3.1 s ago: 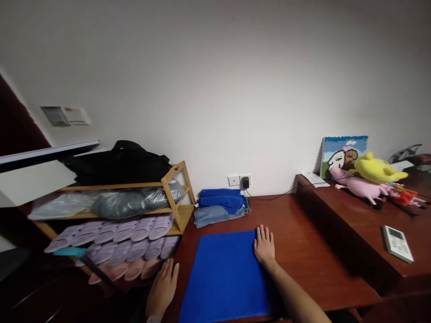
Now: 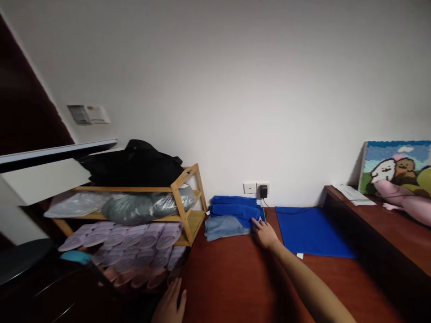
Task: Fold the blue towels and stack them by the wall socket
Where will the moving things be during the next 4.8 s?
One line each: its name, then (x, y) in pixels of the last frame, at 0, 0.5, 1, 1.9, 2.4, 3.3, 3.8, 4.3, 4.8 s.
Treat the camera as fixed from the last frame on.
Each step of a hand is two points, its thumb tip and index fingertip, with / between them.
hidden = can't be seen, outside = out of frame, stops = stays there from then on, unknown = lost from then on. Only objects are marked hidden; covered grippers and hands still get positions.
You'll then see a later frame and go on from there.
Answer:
blue towel: (236, 212) (229, 206) (267, 250) hidden hidden hidden hidden outside (283, 306)
right hand: (258, 236)/(252, 230) (247, 203)/(242, 190) (280, 170)/(280, 137) unknown

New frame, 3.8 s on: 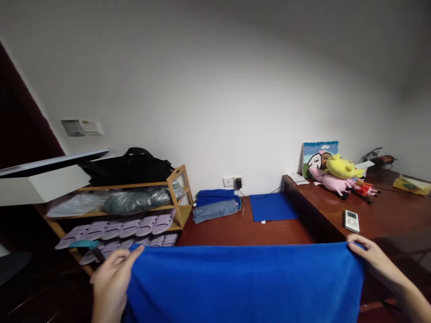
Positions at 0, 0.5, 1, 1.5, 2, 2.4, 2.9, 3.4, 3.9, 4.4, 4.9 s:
blue towel: (242, 285) (244, 259) (248, 251) stops
left hand: (145, 244)/(130, 258) (192, 231)/(187, 240) (194, 230)/(194, 233) (200, 241)/(201, 234) stops
right hand: (346, 243)/(346, 247) (296, 221)/(296, 225) (292, 220)/(292, 222) (284, 230)/(283, 224) (244, 230)/(244, 222) (247, 234)/(249, 226) (292, 228)/(295, 222) (235, 234)/(236, 225) (287, 230)/(286, 222) (270, 225)/(271, 218) (245, 236)/(244, 227)

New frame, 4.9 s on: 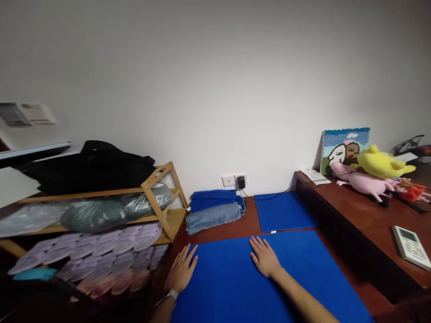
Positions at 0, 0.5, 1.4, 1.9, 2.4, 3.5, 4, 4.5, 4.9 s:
left hand: (195, 257)/(196, 246) (195, 257)/(196, 245) (195, 257)/(194, 246) (194, 256)/(193, 245) (201, 261)/(201, 247) (196, 302)/(194, 279) (195, 304)/(194, 280) (192, 306)/(191, 283) (193, 275)/(192, 261)
right hand: (251, 254)/(249, 240) (309, 241)/(309, 231) (245, 256)/(246, 241) (307, 240)/(307, 231) (280, 242)/(280, 230) (265, 277)/(266, 256) (278, 299)/(278, 274) unknown

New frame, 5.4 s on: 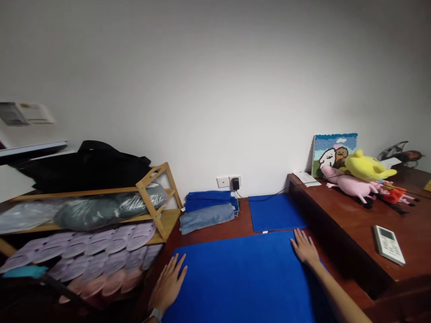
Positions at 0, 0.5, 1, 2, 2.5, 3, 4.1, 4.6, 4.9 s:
blue towel: (246, 280) (246, 280) (246, 280) (246, 280) (246, 280) (223, 286) (208, 295) (209, 294) (201, 297)
right hand: (292, 240)/(295, 230) (298, 239)/(301, 230) (298, 237)/(300, 228) (303, 234)/(299, 228) (301, 230)/(299, 229) (277, 216)/(274, 216) (178, 258)/(173, 256) (178, 258)/(175, 258) (173, 255)/(171, 254)

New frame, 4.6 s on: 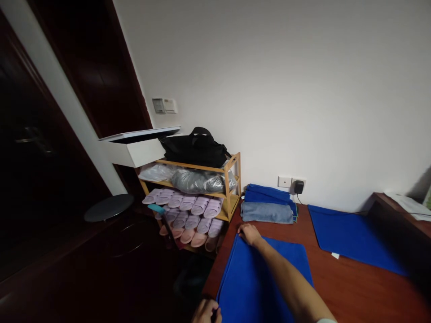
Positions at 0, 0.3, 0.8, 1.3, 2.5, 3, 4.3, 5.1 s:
blue towel: (263, 280) (261, 280) (269, 289) (313, 318) outside outside outside outside
right hand: (240, 235)/(238, 234) (242, 231)/(240, 230) (295, 238)/(288, 230) (413, 264)/(387, 252) outside outside outside outside

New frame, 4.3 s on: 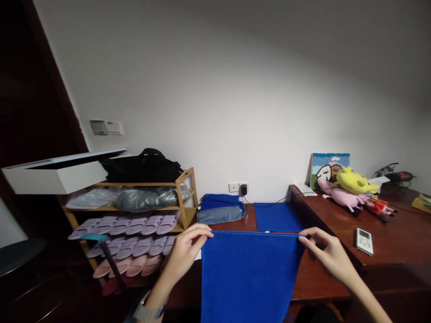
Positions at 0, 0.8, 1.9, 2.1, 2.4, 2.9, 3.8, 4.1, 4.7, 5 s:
blue towel: (249, 281) (243, 261) (233, 269) (231, 264) stops
left hand: (208, 234)/(213, 240) (198, 240)/(205, 241) unknown
right hand: (300, 238)/(300, 239) (305, 231)/(303, 226) (220, 249)/(216, 240) (247, 259)/(247, 248) (253, 266)/(254, 254) (250, 238)/(253, 231) stops

